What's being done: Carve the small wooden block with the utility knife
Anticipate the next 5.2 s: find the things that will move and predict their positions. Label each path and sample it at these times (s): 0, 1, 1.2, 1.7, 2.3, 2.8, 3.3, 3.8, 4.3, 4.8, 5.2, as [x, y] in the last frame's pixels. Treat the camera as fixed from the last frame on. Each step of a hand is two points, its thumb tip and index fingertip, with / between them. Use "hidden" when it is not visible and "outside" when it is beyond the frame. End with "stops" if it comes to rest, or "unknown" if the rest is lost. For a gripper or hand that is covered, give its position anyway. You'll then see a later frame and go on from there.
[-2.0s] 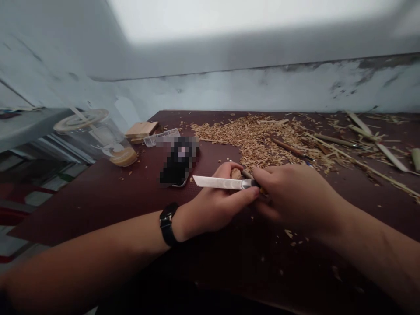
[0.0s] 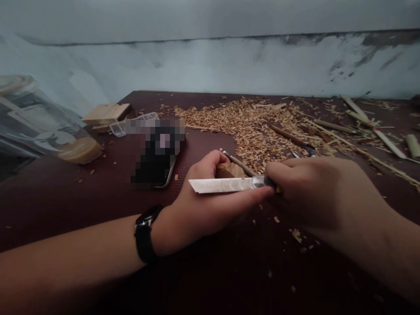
yellow and black utility knife: [259, 182] [252, 193] [249, 194] [242, 177] [240, 181] [239, 175] [239, 178] [247, 171] [244, 172] [246, 179] [252, 171]
small round wooden block: [230, 173] [231, 178] [237, 181] [235, 168] [237, 172] [232, 165] [239, 172] [240, 179] [241, 167] [246, 174] [242, 180]
left hand: [268, 197]/[233, 179] [274, 199]/[243, 158] [277, 205]/[246, 159] [270, 183]/[259, 169] [277, 192]/[262, 177] [264, 177]/[249, 164] [273, 185]/[264, 171] [275, 176]/[257, 172] [272, 176]/[261, 171] [281, 189]/[268, 174] [276, 175]/[260, 186]
right hand: [282, 192]/[288, 194] [266, 206]/[273, 201] [269, 195]/[262, 193] [267, 176]/[257, 178] [265, 175]/[258, 181] [267, 175]/[262, 185] [262, 172]/[255, 175] [278, 174]/[272, 183] [267, 172]/[262, 176] [266, 178]/[260, 177] [282, 179]/[275, 191]

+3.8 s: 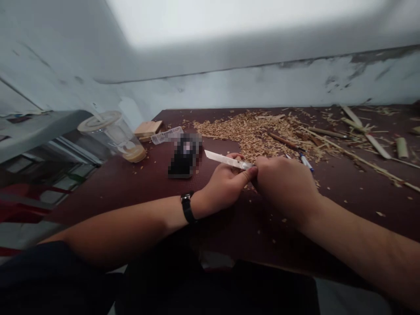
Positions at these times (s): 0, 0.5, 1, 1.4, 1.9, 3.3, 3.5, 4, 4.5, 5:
yellow and black utility knife: [245, 166] [243, 168] [245, 172] [250, 167] [245, 176] [277, 140] [277, 141] [275, 142] [273, 143] [261, 159]
small round wooden block: [238, 170] [239, 162] [242, 166] [239, 170] [242, 166] [236, 181] [236, 183] [230, 170] [233, 168] [240, 176]
left hand: [259, 166]/[250, 166] [257, 167]/[252, 165] [261, 174]/[257, 167] [259, 165]/[252, 174] [260, 172]/[255, 165] [229, 185]/[263, 165] [230, 181]/[265, 160] [245, 171]/[248, 148] [259, 184]/[239, 152] [255, 180]/[242, 165]
right hand: [266, 167]/[264, 176] [259, 167]/[257, 171] [259, 171]/[256, 172] [270, 172]/[266, 181] [261, 172]/[254, 174] [260, 145]/[279, 156] [260, 146]/[281, 156] [261, 146]/[276, 156] [260, 148]/[273, 156] [252, 165]/[255, 168]

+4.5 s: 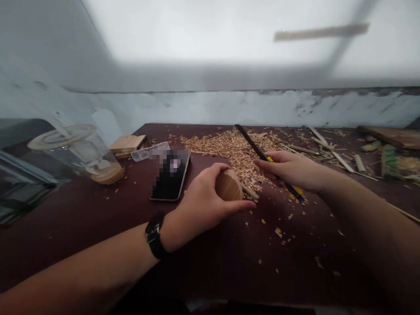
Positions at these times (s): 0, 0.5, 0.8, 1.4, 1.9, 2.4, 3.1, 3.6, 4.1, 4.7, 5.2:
yellow and black utility knife: [266, 161] [257, 178] [260, 180] [265, 178] [262, 181] [261, 175] [240, 192] [246, 200] [243, 194] [241, 200] [242, 195]
small round wooden block: [228, 187] [237, 196] [238, 197] [240, 194] [245, 198] [235, 186] [227, 183] [235, 192] [228, 194] [233, 191] [230, 185]
left hand: [258, 205]/[233, 169] [254, 201]/[237, 185] [254, 200]/[234, 187] [251, 193]/[232, 176] [253, 199]/[242, 175] [249, 205]/[238, 163] [246, 186]/[241, 173] [255, 204]/[251, 180] [245, 187]/[241, 180] [257, 202]/[244, 176] [256, 197]/[243, 180]
right hand: [254, 166]/[266, 173] [249, 184]/[251, 187] [254, 186]/[254, 190] [253, 187]/[255, 189] [250, 201]/[241, 196] [251, 182]/[249, 191] [240, 195]/[254, 199] [247, 203]/[252, 200] [245, 196]/[254, 204] [257, 191]/[259, 199] [261, 192]/[259, 203]

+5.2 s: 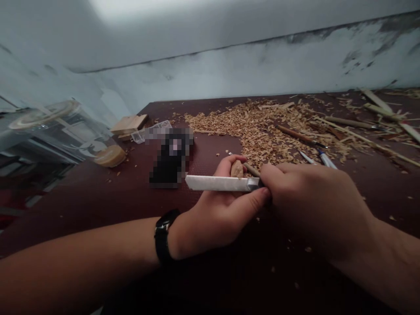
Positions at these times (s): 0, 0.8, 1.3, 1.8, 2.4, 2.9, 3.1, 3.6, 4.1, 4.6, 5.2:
yellow and black utility knife: [253, 184] [254, 181] [261, 184] [260, 183] [262, 193] [261, 177] [257, 189] [249, 181] [258, 191] [254, 181] [258, 189]
small round wooden block: [238, 171] [240, 172] [241, 171] [243, 172] [249, 183] [235, 168] [242, 178] [230, 173] [241, 181] [230, 174] [240, 179]
left hand: [273, 191]/[255, 165] [270, 186]/[245, 166] [281, 191]/[246, 170] [277, 190]/[249, 170] [284, 201]/[254, 179] [277, 181]/[238, 174] [279, 198]/[249, 180] [267, 186]/[241, 178] [272, 209]/[258, 179] [272, 189]/[239, 175] [277, 197]/[249, 172]
right hand: [281, 183]/[278, 196] [274, 180]/[277, 186] [284, 188]/[287, 197] [289, 183]/[285, 194] [285, 194]/[282, 200] [293, 179]/[289, 194] [266, 198]/[274, 201] [273, 184]/[275, 195] [264, 203]/[270, 203] [281, 182]/[279, 195] [282, 195]/[279, 200]

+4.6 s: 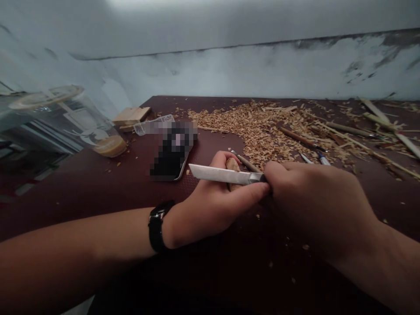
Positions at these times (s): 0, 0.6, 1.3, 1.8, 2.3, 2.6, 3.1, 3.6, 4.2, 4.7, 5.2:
yellow and black utility knife: [255, 179] [258, 186] [262, 193] [258, 177] [265, 188] [264, 182] [263, 179] [262, 175] [249, 182] [255, 171] [248, 189]
small round wooden block: [233, 170] [242, 176] [246, 181] [233, 165] [245, 177] [240, 170] [234, 165] [237, 165] [238, 169] [234, 159] [242, 174]
left hand: [275, 185]/[241, 171] [279, 193]/[251, 170] [282, 205]/[252, 178] [278, 188]/[238, 172] [289, 198]/[248, 176] [275, 193]/[242, 173] [278, 191]/[239, 171] [280, 188]/[249, 163] [275, 192]/[255, 163] [279, 177]/[249, 160] [270, 200]/[261, 157]
right hand: [281, 180]/[279, 193] [281, 194]/[278, 198] [274, 205]/[280, 208] [283, 182]/[282, 195] [280, 198]/[285, 199] [279, 191]/[289, 194] [278, 184]/[286, 194] [265, 187]/[278, 191] [266, 188]/[269, 192] [262, 178]/[277, 186] [262, 197]/[264, 200]

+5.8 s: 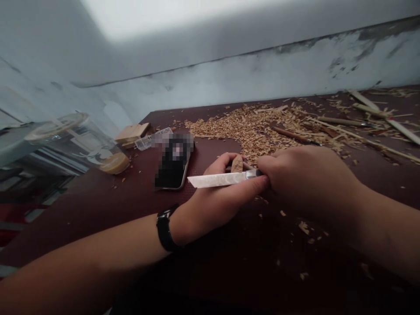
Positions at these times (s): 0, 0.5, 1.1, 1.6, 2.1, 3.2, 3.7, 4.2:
yellow and black utility knife: [250, 174] [254, 175] [255, 180] [259, 177] [255, 185] [251, 178] [251, 171] [246, 182]
small round wooden block: [237, 166] [236, 166] [238, 172] [236, 168] [241, 175] [237, 170] [230, 166] [238, 175]
left hand: [273, 180]/[251, 167] [276, 183]/[247, 170] [270, 179]/[246, 169] [277, 180]/[243, 170] [275, 187]/[247, 169] [273, 180]/[243, 171] [271, 173]/[244, 168] [267, 190]/[256, 164]
right hand: [273, 175]/[273, 184] [272, 184]/[275, 190] [277, 181]/[277, 187] [278, 185]/[282, 191] [272, 191]/[277, 194] [259, 184]/[272, 182] [257, 179]/[271, 184] [258, 187]/[256, 186]

